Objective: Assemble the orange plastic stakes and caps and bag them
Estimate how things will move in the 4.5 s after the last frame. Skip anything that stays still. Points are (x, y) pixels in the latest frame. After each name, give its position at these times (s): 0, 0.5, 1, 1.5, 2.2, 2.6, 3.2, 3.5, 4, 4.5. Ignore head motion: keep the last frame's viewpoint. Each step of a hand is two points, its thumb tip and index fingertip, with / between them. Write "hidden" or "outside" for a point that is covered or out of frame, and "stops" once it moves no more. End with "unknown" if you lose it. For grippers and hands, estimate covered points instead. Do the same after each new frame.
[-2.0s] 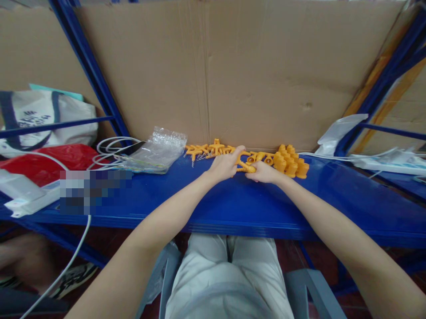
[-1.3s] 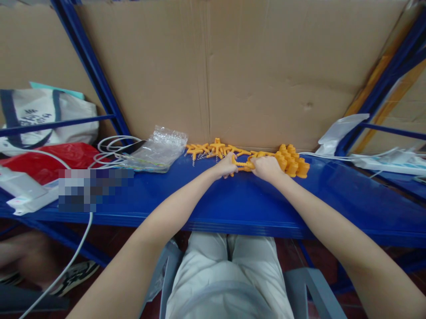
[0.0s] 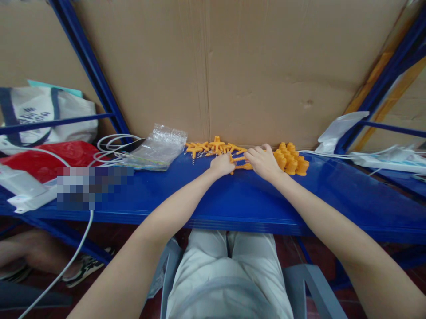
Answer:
orange T-handled spiral stake: (235, 159) (232, 156) (232, 156) (221, 143) hidden hidden hidden hidden hidden hidden
orange plastic cap: (250, 158) (270, 157) (274, 159) hidden hidden hidden hidden hidden hidden hidden
left hand: (234, 163)/(231, 157) (231, 162)/(227, 164) (231, 161)/(228, 161) (215, 138)/(226, 126) (228, 141)/(236, 132) (231, 144)/(237, 132) (250, 151)/(251, 151) (248, 157)/(250, 158) (250, 156)/(253, 158) (249, 148)/(252, 149)
right hand: (247, 158)/(243, 157) (264, 154)/(261, 154) (270, 164)/(264, 166) (271, 158)/(262, 159) (264, 160)/(258, 163) (263, 160)/(258, 163) (273, 153)/(269, 155) stops

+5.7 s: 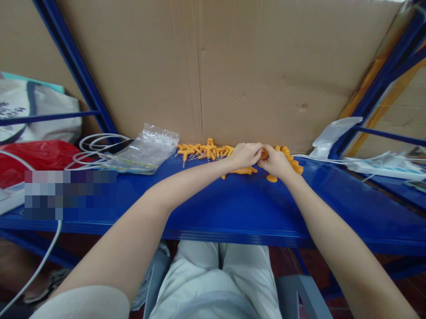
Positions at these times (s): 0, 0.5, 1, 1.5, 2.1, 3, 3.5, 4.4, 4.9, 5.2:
orange T-handled spiral stake: (258, 155) (261, 160) (259, 159) (247, 160) (229, 150) (225, 157) (225, 160) stops
orange plastic cap: (264, 154) (264, 153) (263, 153) (256, 160) (245, 149) (239, 158) (238, 158) (242, 158) (282, 143) (291, 154)
left hand: (259, 149)/(260, 151) (233, 162)/(232, 163) (236, 160)/(238, 157) (242, 161)/(247, 161) (227, 152)/(224, 152) (223, 159)/(222, 156) (224, 161)/(222, 162) (229, 165)/(227, 168) (222, 165)/(223, 164) (220, 165)/(225, 162)
right hand: (260, 157)/(257, 147) (258, 154)/(259, 146) (258, 156)/(256, 148) (255, 164)/(247, 157) (251, 157)/(247, 146) (242, 163)/(242, 153) (245, 162)/(238, 155) (251, 158)/(242, 156) (278, 148)/(283, 140) (287, 160)/(288, 156)

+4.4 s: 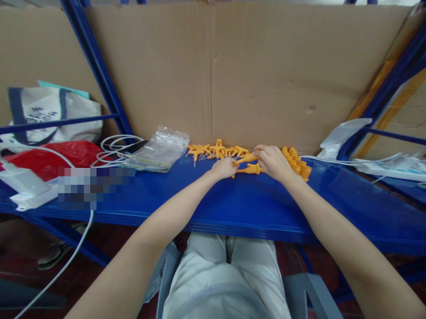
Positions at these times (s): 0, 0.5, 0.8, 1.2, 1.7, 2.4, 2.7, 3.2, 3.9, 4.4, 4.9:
orange T-handled spiral stake: (237, 172) (237, 172) (237, 172) (237, 172) (237, 172) (237, 172) (237, 172) (237, 172) (234, 170) (234, 167) (237, 155)
orange plastic cap: (252, 169) (252, 169) (252, 169) (252, 169) (252, 169) (252, 169) (252, 169) (252, 169) (249, 172) (251, 168) (255, 158)
orange T-handled spiral stake: (236, 163) (235, 161) (235, 162) (231, 156) (226, 148) hidden hidden hidden hidden hidden hidden
orange plastic cap: (251, 158) (290, 144) (299, 154) (295, 166) (294, 165) hidden hidden hidden hidden hidden hidden
left hand: (237, 165)/(235, 168) (230, 164)/(231, 164) (229, 164)/(234, 162) (226, 163)/(231, 158) (224, 157)/(232, 154) (233, 145)/(235, 149) (233, 145)/(234, 149) (229, 154)/(232, 150) (228, 166)/(231, 163) (217, 165)/(220, 167) (239, 164)/(240, 151)
right hand: (259, 158)/(251, 156) (285, 148)/(291, 141) (295, 160)/(296, 156) (292, 172)/(293, 171) (293, 170)/(291, 169) (269, 157)/(266, 160) (261, 163)/(259, 168) (256, 168)/(250, 162) (250, 176)/(245, 169) (252, 171)/(248, 166) (253, 162)/(249, 154)

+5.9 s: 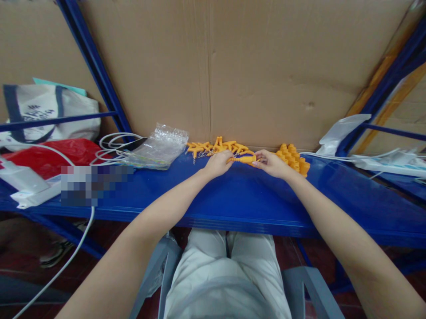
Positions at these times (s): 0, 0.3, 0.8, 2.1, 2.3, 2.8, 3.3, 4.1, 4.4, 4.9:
orange plastic cap: (248, 159) (249, 159) (250, 158) (252, 157) (254, 156) (259, 154) (279, 141) (272, 166) stops
left hand: (230, 160)/(233, 160) (231, 160)/(233, 160) (231, 160)/(234, 160) (234, 162)/(234, 163) (235, 163)/(235, 165) (239, 170)/(237, 172) (232, 166)/(231, 168) (233, 168)/(232, 169) (233, 168)/(231, 170) (224, 157)/(231, 157)
right hand: (251, 162)/(250, 157) (253, 164)/(253, 156) (252, 161)/(247, 153) (254, 160)/(248, 155) (257, 158)/(250, 153) (266, 152)/(257, 149) (275, 145)/(276, 132) (269, 164)/(267, 161) (272, 164)/(268, 161) (269, 167)/(266, 163)

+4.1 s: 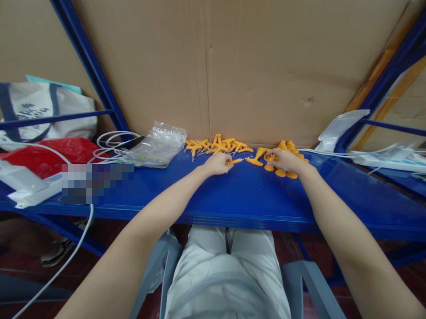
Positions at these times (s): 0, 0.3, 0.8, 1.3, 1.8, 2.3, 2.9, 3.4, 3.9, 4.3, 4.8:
orange T-handled spiral stake: (233, 162) (233, 163) (230, 152) (230, 144) (231, 137) (231, 137) (234, 139) stops
orange T-handled spiral stake with cap: (257, 158) (257, 158) (257, 158) (257, 158) (257, 158) (257, 158) (257, 158) (257, 156) (252, 161) (242, 162) (243, 152)
left hand: (232, 165)/(230, 167) (232, 166)/(230, 168) (223, 154)/(230, 154) unknown

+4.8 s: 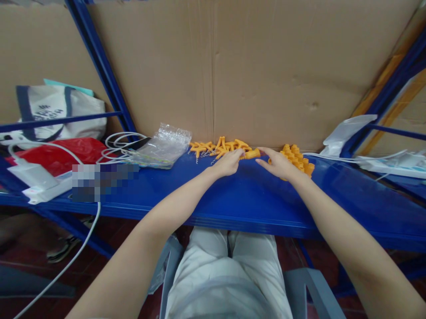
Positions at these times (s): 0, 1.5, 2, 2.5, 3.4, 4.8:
orange T-handled spiral stake with cap: (248, 155) (247, 155) (247, 155) (247, 151) (248, 150) (259, 164)
left hand: (236, 160)/(245, 158) (240, 156)/(243, 156) (241, 158)/(243, 158) (234, 155)/(236, 138) (236, 151)/(239, 133) (246, 161)/(260, 151)
right hand: (256, 159)/(253, 148) (255, 155)/(254, 151) (255, 156)/(254, 151) (258, 154)/(258, 148) (259, 150)/(260, 152) (256, 170)/(264, 171)

